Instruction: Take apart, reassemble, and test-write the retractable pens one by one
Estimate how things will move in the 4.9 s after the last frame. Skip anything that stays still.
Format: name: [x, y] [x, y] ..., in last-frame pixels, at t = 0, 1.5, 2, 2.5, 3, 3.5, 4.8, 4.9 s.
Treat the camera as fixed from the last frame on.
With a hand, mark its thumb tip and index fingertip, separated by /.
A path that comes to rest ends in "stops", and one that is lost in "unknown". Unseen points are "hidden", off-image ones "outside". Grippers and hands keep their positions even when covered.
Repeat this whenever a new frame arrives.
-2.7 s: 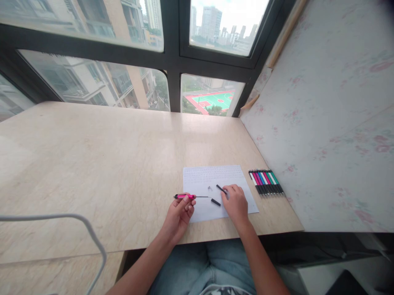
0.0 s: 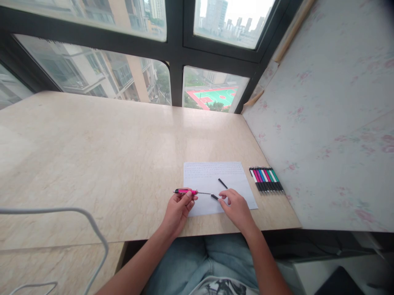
pink retractable pen: [188, 192] [188, 191] [192, 194] [195, 196] [196, 197] [197, 199] [191, 193] [191, 193]
black pen barrel section: [223, 184] [210, 193] [205, 195] [208, 197] [209, 199] [209, 200] [205, 194] [204, 193]
left hand: [192, 193]/[190, 190] [191, 191]/[190, 190] [195, 195]/[194, 192] [198, 198]/[196, 195] [199, 200]/[198, 197] [200, 201]/[200, 198] [194, 194]/[193, 192] [193, 194]/[192, 191]
right hand: [222, 200]/[219, 197] [216, 194]/[215, 193] [210, 197]/[208, 196] [213, 195]/[213, 204] [211, 200]/[211, 203] [215, 196]/[214, 210] [221, 196]/[218, 195] [222, 195]/[219, 194]

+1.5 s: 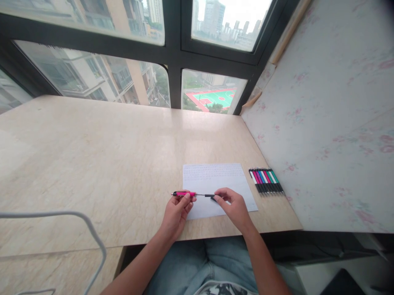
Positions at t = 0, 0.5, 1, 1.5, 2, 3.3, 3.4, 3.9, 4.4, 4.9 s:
pink retractable pen: [187, 194] [192, 197] [194, 199] [196, 200] [197, 201] [191, 196] [191, 195] [193, 197] [179, 188] [185, 192]
black pen barrel section: [210, 195] [204, 198] [207, 200] [209, 202] [209, 203] [204, 196] [204, 196] [204, 199] hidden hidden
black rubber pen grip: [214, 199] [214, 199] [214, 199] [214, 199] [214, 199] [216, 195] [216, 194] [211, 199] [191, 186] [196, 191]
left hand: [190, 194]/[189, 192] [194, 198]/[193, 195] [197, 200]/[196, 197] [198, 202]/[198, 200] [200, 204]/[199, 201] [193, 197]/[192, 194] [192, 197]/[192, 193] [196, 199]/[195, 196] [181, 189]/[180, 187] [187, 192]/[186, 189]
right hand: [216, 196]/[215, 196] [210, 199]/[207, 199] [213, 197]/[212, 207] [211, 202]/[211, 206] [214, 199]/[214, 213] [221, 199]/[218, 197] [222, 198]/[219, 196] [217, 200]/[214, 199] [204, 196]/[198, 192] [211, 195]/[209, 194]

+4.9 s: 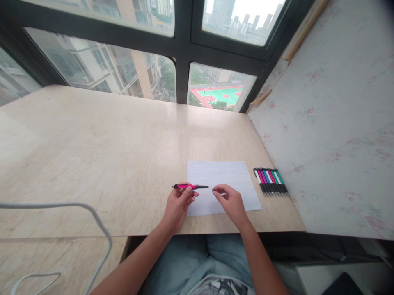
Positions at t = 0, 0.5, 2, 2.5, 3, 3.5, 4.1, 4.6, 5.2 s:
pink retractable pen: [190, 187] [195, 190] [196, 190] [197, 192] [201, 196] [229, 188] [236, 188] stops
black rubber pen grip: [201, 187] [206, 191] [207, 193] [204, 200] [200, 211] [222, 197] [228, 195] stops
silver pen tip cone: [213, 189] [214, 192] [214, 194] [215, 197] [217, 200] [218, 203] [223, 200] stops
left hand: [191, 187]/[190, 184] [197, 191]/[195, 188] [198, 192]/[196, 190] [199, 193]/[198, 190] [204, 198]/[200, 200] [192, 188]/[192, 191] stops
right hand: [215, 191]/[213, 190] [214, 193]/[212, 191] [214, 191]/[214, 202] [210, 203]/[208, 212] [200, 209]/[201, 187] [225, 195]/[241, 174] [232, 191]/[248, 175] stops

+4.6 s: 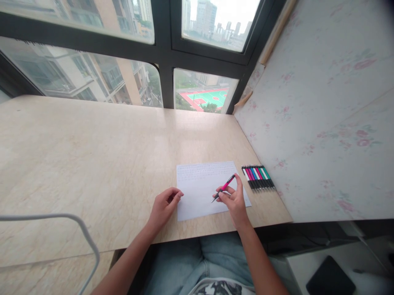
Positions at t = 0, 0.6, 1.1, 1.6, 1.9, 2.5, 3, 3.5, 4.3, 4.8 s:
pink retractable pen: [224, 188] [224, 188] [225, 177] [224, 178] [222, 178] [221, 178] [224, 178] [225, 179] [221, 178] [222, 177]
left hand: [181, 194]/[182, 198] [182, 195]/[182, 198] [186, 202]/[189, 199] [186, 201]/[190, 200] [186, 202]/[189, 200] [187, 202]/[190, 201] [187, 203]/[190, 201] [186, 202]/[191, 196] stops
right hand: [221, 192]/[235, 175] [220, 193]/[235, 174] [212, 172]/[213, 176] [211, 172]/[213, 180] [210, 172]/[213, 180] [210, 172]/[214, 181] [213, 171]/[214, 179] [213, 171]/[213, 177] [211, 172]/[215, 181] [212, 171]/[215, 181]

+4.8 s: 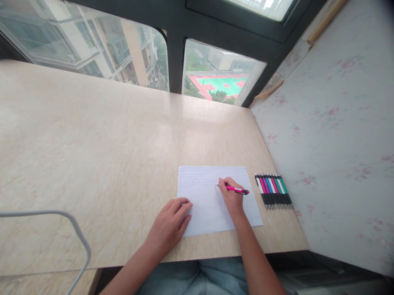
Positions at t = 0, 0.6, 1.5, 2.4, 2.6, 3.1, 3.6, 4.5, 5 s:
pink retractable pen: [233, 188] [232, 189] [240, 190] [220, 197] [220, 196] [241, 194] [260, 192] stops
right hand: [221, 179]/[223, 191] [222, 179]/[224, 191] [235, 183]/[246, 173] [225, 203]/[227, 201] [221, 199]/[224, 202] [242, 198]/[242, 202] [260, 194]/[260, 197] [248, 202]/[245, 203] [245, 210]/[240, 214]

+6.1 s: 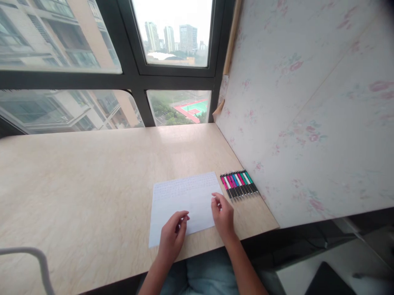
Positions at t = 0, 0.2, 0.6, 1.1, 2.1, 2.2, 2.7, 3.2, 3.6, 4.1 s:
bunch of colored pens: [239, 185] [239, 181] [240, 181] [240, 180] [232, 179] [233, 179] [195, 186] [144, 200] [124, 200] [128, 201]
left hand: [185, 220]/[189, 215] [186, 220]/[189, 214] [186, 220]/[189, 214] [186, 221]/[190, 216] [187, 215]/[191, 211] [190, 210]/[193, 205] [192, 185]/[200, 184] [143, 201]/[147, 198] [111, 210]/[116, 198] [112, 220]/[123, 208]
right hand: [216, 199]/[212, 195] [229, 187]/[236, 180] [230, 186]/[235, 182] [238, 183]/[241, 181] [236, 185]/[236, 182] [235, 186]/[236, 182] [192, 187]/[192, 185] [142, 194]/[144, 196] [126, 198]/[127, 198] [132, 197]/[131, 192]

